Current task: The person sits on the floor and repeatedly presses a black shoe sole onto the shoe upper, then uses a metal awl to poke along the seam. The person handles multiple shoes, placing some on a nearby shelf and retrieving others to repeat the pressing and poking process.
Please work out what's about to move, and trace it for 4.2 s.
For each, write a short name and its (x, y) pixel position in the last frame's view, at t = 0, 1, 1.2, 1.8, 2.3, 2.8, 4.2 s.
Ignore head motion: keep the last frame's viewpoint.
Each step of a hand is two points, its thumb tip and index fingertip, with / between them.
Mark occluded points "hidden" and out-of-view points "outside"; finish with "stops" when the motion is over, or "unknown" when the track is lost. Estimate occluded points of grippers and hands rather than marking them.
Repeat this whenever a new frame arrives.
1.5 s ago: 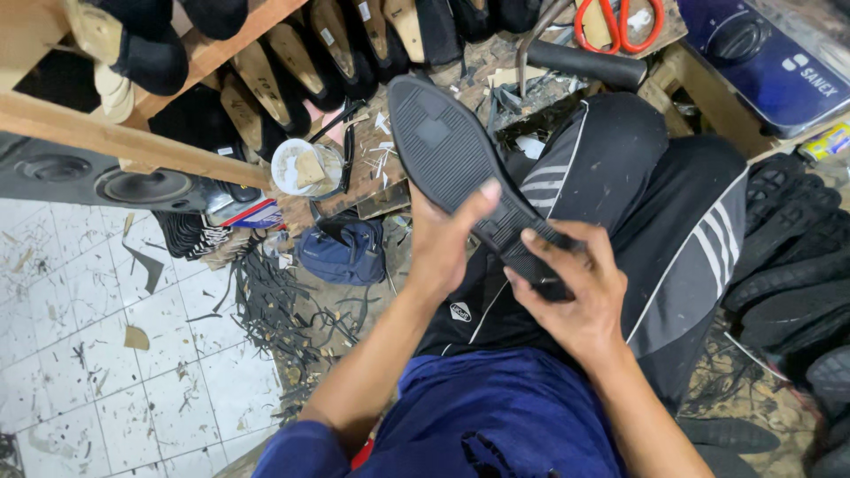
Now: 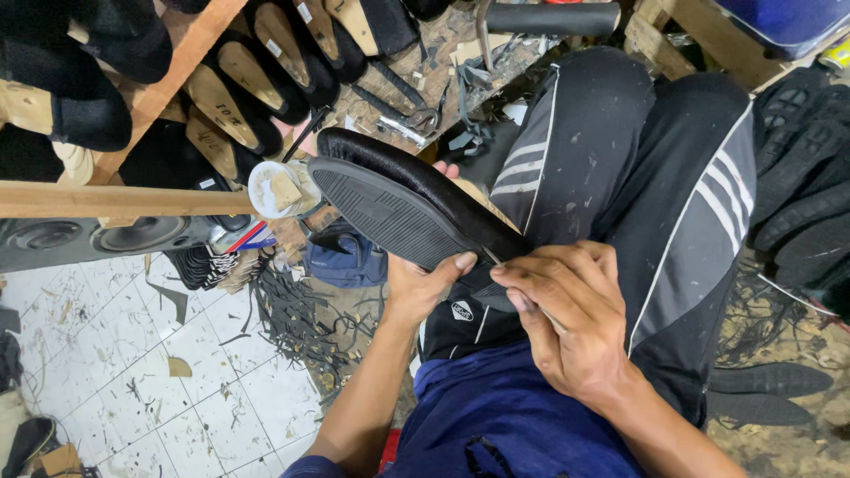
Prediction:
black shoe upper on wooden last: (422, 183) (428, 194) (426, 193) (474, 177) (673, 205) (683, 216) (630, 225)
black pointed rubber sole: (412, 231) (415, 235) (415, 234) (456, 210) (702, 239) (724, 243) (754, 230)
thin metal awl: (525, 289) (558, 309) (546, 298) (607, 272) outside outside (813, 305)
left hand: (475, 256)/(432, 170) (478, 258)/(436, 174) (479, 259)/(435, 177) (489, 238)/(452, 185) (646, 292)/(690, 169) (695, 284)/(713, 182) (708, 258)/(714, 177)
right hand: (512, 290)/(507, 278) (542, 304)/(541, 297) (541, 304)/(539, 298) (596, 275)/(580, 249) (763, 220)/outside (790, 221)/outside (780, 269)/(757, 263)

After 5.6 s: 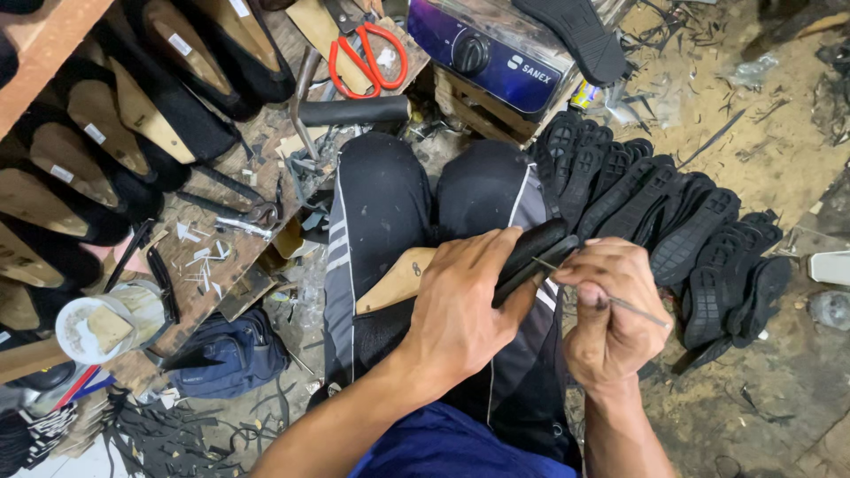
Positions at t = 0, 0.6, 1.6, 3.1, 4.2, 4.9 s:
black shoe upper on wooden last: (458, 272) (455, 272) (464, 279) (467, 279) (409, 258) (308, 243)
black pointed rubber sole: (542, 266) (552, 271) (600, 271) (602, 267) (495, 340) (456, 341)
thin metal awl: (600, 292) (649, 283) (594, 299) (600, 302) hidden (541, 232)
left hand: (534, 283)/(514, 231) (541, 284)/(518, 231) (533, 281)/(523, 232) (531, 283)/(523, 231) (435, 275)/(423, 202) (310, 235)/(271, 169)
right hand: (586, 272)/(569, 270) (647, 282)/(610, 272) (583, 282)/(566, 280) (589, 285)/(571, 280) (546, 329)/(570, 305) (506, 247)/(541, 212)

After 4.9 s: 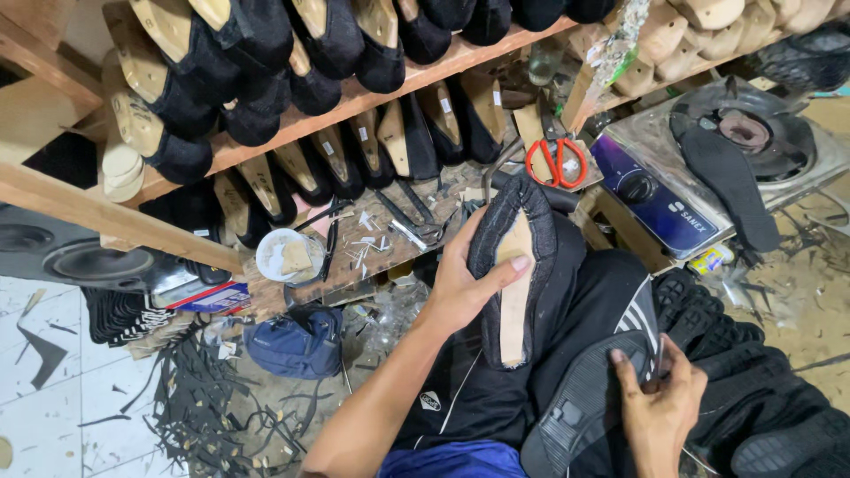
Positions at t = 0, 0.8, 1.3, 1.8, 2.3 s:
black shoe upper on wooden last: (514, 270) (518, 275) (584, 316) (519, 275) (516, 311)
black pointed rubber sole: (584, 402) (594, 429) stops
thin metal awl: (660, 358) (602, 357) hidden hidden hidden
left hand: (525, 264)/(513, 212) (526, 280)/(506, 220) (587, 356)/(592, 274) (491, 267)/(493, 212) (501, 313)/(494, 264)
right hand: (622, 357)/(665, 342) (580, 347)/(580, 334) (603, 296)/(625, 263) (498, 370)/(552, 293) (509, 417)/(546, 322)

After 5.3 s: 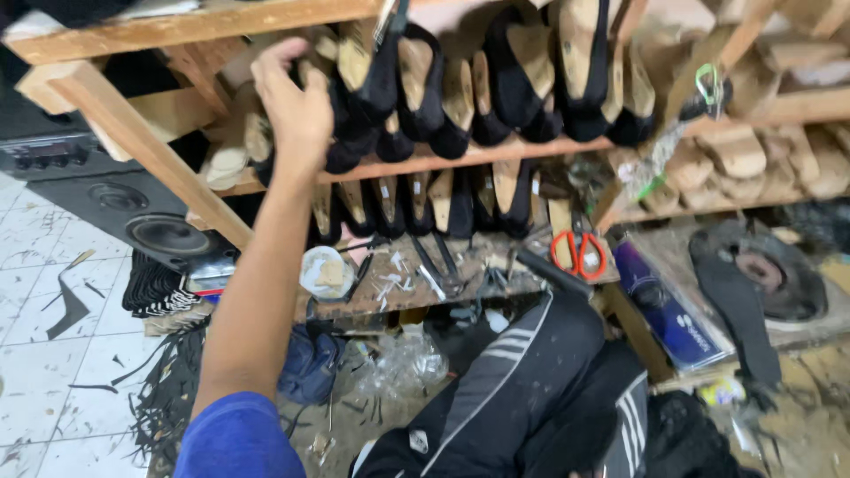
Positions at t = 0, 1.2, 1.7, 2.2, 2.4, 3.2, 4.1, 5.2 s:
black shoe upper on wooden last: hidden (515, 388) (556, 331) (561, 302) (558, 308) (555, 308) (552, 309) (513, 311)
black rounded rubber sole: hidden (562, 426) (627, 443) (568, 377) (564, 373) (563, 373) (559, 376) (524, 313)
left hand: (307, 71)/(285, 45) (500, 341)/(523, 331) (563, 326)/(565, 289) (566, 309)/(588, 266) (584, 326)/(593, 278) (583, 325)/(591, 293) (578, 327)/(588, 291) (517, 237)/(526, 231)
right hand: (578, 454)/(592, 452) (588, 437)/(593, 436) (651, 456)/(648, 447) (598, 403)/(595, 395) (589, 395)/(586, 386) (590, 395)/(585, 387) (585, 396)/(582, 385) (513, 391)/(540, 368)

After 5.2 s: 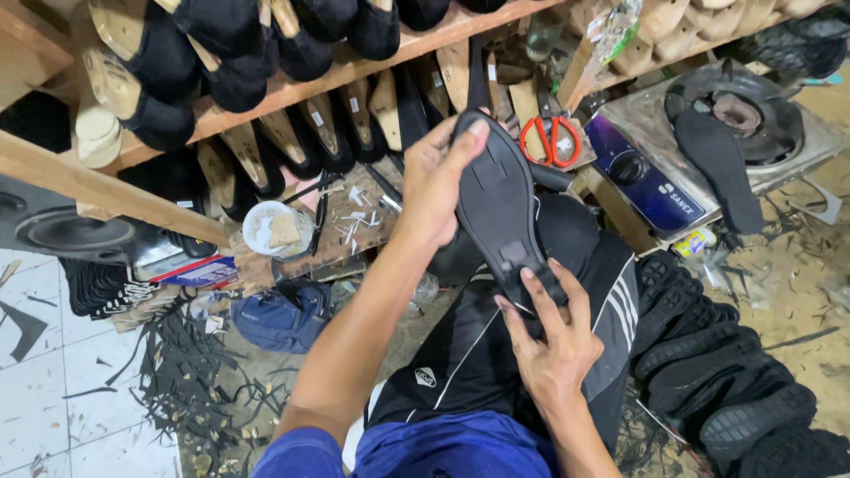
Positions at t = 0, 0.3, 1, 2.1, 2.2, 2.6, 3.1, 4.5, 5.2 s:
thin metal awl: hidden hidden (545, 315) (537, 359) (537, 363) (547, 405) (549, 381) hidden (597, 312)
black shoe upper on wooden last: (491, 219) (488, 215) (480, 210) (498, 233) (510, 232) (563, 313) (566, 302) (565, 303) (578, 302)
black rounded rubber sole: (503, 219) (497, 215) (486, 207) (501, 227) (512, 232) (567, 335) (565, 325) (576, 307) (598, 309)
left hand: (480, 133)/(490, 122) (461, 119)/(473, 124) (438, 122)/(449, 123) (463, 128)/(479, 119) (496, 147)/(509, 125) (601, 284)/(617, 251) (603, 274)/(605, 251) (570, 329)/(600, 276) (593, 357)/(634, 297)
right hand: (506, 301)/(530, 273) (509, 299)/(542, 269) (509, 296)/(592, 254) (511, 323)/(533, 298) (526, 336)/(539, 318) (542, 404)/(579, 348) (529, 396)/(582, 319) (535, 387)/(584, 327) (574, 312)/(559, 306)

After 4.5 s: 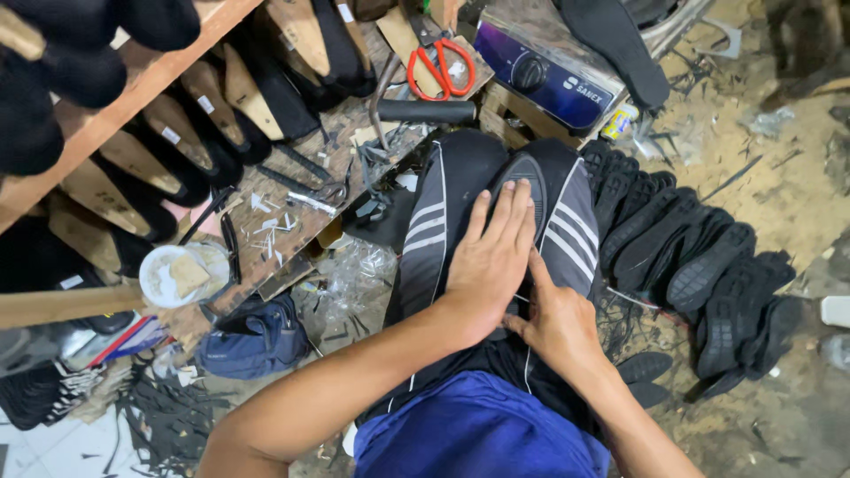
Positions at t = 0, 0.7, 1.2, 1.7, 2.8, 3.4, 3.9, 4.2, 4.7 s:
black shoe upper on wooden last: (505, 232) (519, 224) (526, 210) (531, 208) (515, 237) (518, 232) (504, 239) (505, 230) (500, 224)
black rounded rubber sole: (515, 232) (538, 224) (547, 221) (553, 224) (536, 243) (538, 241) (523, 246) (524, 243) (516, 232)
left hand: (516, 257)/(526, 194) (548, 271)/(567, 201) (608, 295)/(608, 254) (612, 294)/(614, 265) (546, 272)/(583, 231) (550, 274)/(581, 250) (500, 289)/(562, 205) (498, 283)/(559, 205) (495, 278)/(552, 204)
right hand: (503, 321)/(531, 247) (506, 246)/(492, 244) (499, 293)/(490, 278) (514, 288)/(502, 278) (527, 238)/(509, 230) (521, 251)/(508, 240) (528, 193)/(518, 192) (526, 167)/(528, 171) (527, 152)/(530, 154)

